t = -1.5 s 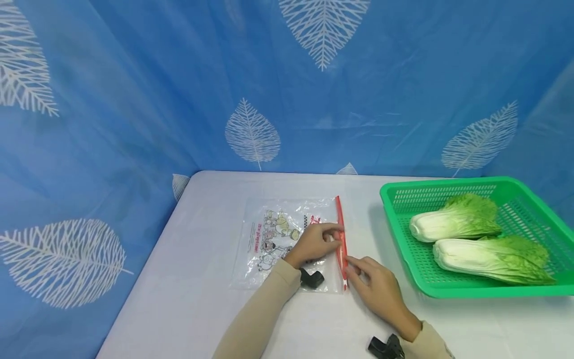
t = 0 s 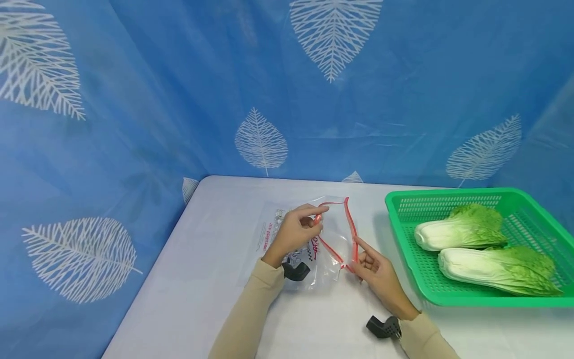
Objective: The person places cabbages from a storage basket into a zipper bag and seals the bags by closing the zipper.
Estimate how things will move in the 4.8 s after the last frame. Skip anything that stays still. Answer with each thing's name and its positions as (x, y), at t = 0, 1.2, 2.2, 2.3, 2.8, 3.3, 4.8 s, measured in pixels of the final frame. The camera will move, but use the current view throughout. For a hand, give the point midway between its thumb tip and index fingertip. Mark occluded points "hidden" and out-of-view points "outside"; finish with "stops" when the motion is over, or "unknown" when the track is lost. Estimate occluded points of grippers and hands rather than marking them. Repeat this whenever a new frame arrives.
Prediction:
left hand: (327, 218) (323, 224) (331, 231) (330, 230) (329, 230) (326, 229) (322, 224)
right hand: (355, 251) (354, 254) (356, 251) (356, 258) (422, 257) (469, 237) (465, 259)

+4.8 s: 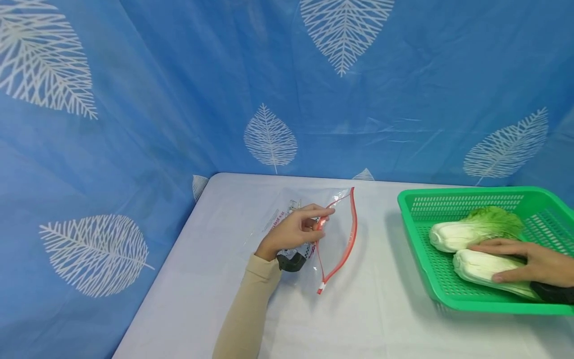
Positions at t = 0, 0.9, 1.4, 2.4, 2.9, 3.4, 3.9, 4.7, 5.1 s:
clear zipper bag with red seal: (308, 234) (307, 234) (306, 234) (305, 233) (306, 232) (302, 228) (297, 226) stops
napa cabbage: (509, 273) (498, 264) (490, 242) (380, 255) (363, 274) (355, 272) (347, 269) (345, 268) (344, 265)
right hand: (482, 261) (482, 251) (469, 218) (381, 220) (362, 241) (351, 243) (346, 253) (353, 266) (348, 271)

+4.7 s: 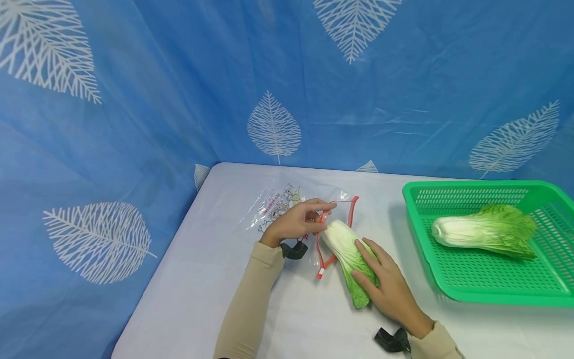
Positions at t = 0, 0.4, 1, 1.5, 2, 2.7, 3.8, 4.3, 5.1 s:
napa cabbage: (351, 260) (350, 256) (350, 255) (349, 252) (341, 243) (329, 230) stops
right hand: (357, 258) (352, 262) (359, 259) (362, 255) (352, 242) (342, 230) (338, 244) (333, 244) (340, 241)

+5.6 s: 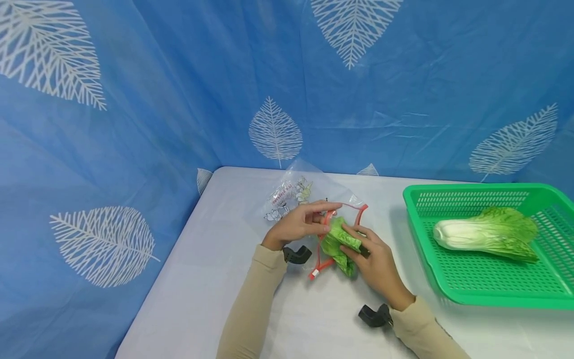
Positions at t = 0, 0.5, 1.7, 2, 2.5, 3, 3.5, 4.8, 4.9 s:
clear zipper bag with red seal: (304, 209) (307, 208) (315, 217) (336, 216) (344, 177) (351, 179) (309, 181) (309, 231) (309, 232)
napa cabbage: (327, 231) (328, 229) (329, 234) (342, 234) (342, 190) (352, 199) (301, 196) (291, 227) (291, 227)
left hand: (337, 218) (340, 216) (332, 197) (337, 188) (311, 157) (318, 151) (296, 145) (340, 223) (339, 222)
right hand: (345, 238) (342, 231) (372, 234) (379, 233) (397, 172) unknown

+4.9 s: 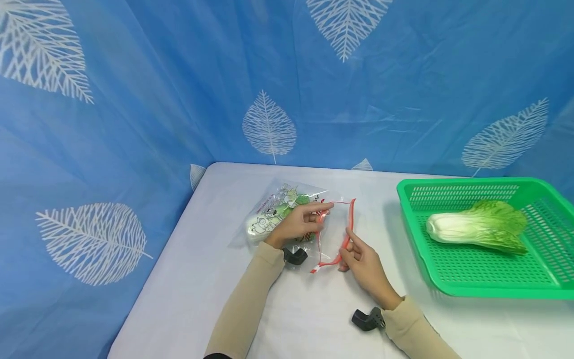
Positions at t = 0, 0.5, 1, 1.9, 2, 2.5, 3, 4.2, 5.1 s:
clear zipper bag with red seal: (300, 224) (298, 223) (292, 220) (288, 219) stops
napa cabbage: (282, 218) (269, 214) stops
napa cabbage: (477, 226) (477, 226) (477, 226) (477, 226) (477, 226) (477, 226) (477, 226) (472, 227) (467, 202)
left hand: (331, 215) (325, 212) (317, 209) (311, 208) stops
right hand: (344, 240) (342, 241) (342, 241) (340, 261) (346, 266) (439, 209) (456, 208) (442, 216) (445, 182)

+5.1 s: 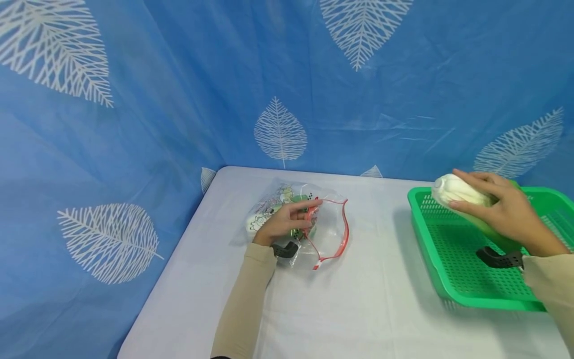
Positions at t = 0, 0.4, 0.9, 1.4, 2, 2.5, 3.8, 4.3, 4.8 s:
napa cabbage: (480, 209) (438, 217) (375, 249) (350, 265) (341, 262) (345, 263) (347, 262) (339, 255) (327, 245)
left hand: (319, 213) (323, 212) (324, 212) (323, 213) (324, 216) (325, 217) (335, 225) stops
right hand: (456, 189) (420, 195) (362, 232) (334, 249) (338, 257) (350, 264) (350, 260) (345, 257) (339, 246)

